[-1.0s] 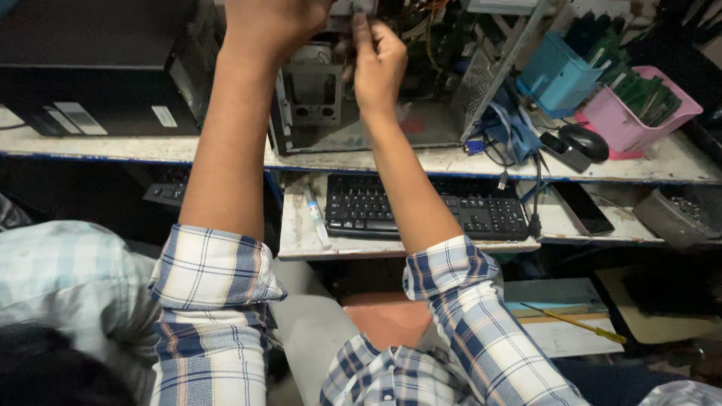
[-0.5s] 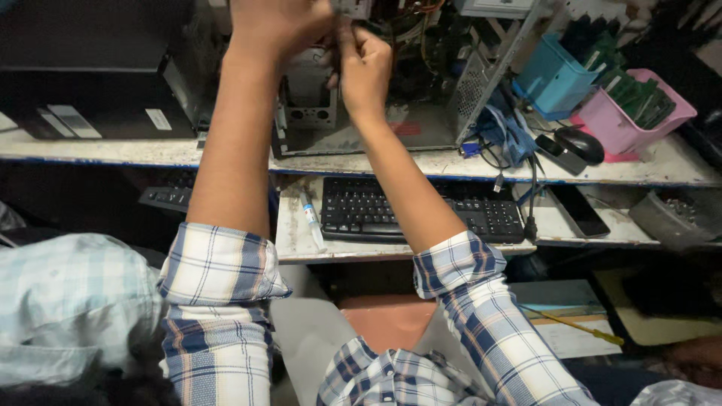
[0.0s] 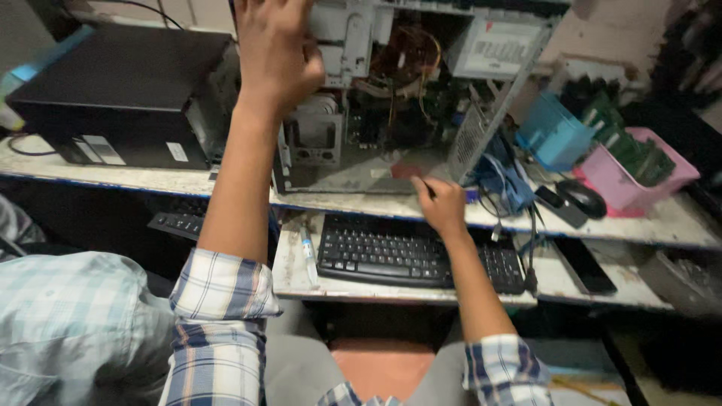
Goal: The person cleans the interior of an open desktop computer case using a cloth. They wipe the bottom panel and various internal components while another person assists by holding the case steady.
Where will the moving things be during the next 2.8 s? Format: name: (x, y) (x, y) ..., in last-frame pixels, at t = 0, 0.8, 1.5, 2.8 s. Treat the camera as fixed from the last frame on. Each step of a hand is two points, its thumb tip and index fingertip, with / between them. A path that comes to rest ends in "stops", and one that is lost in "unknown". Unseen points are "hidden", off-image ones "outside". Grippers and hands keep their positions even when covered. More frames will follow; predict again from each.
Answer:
left hand: (298, 44)/outside (298, 36)/outside (298, 6)/outside (311, 11)/outside
right hand: (416, 176)/(418, 180) (436, 175)/(437, 191) (430, 179)/(432, 196) (437, 178)/(438, 194)

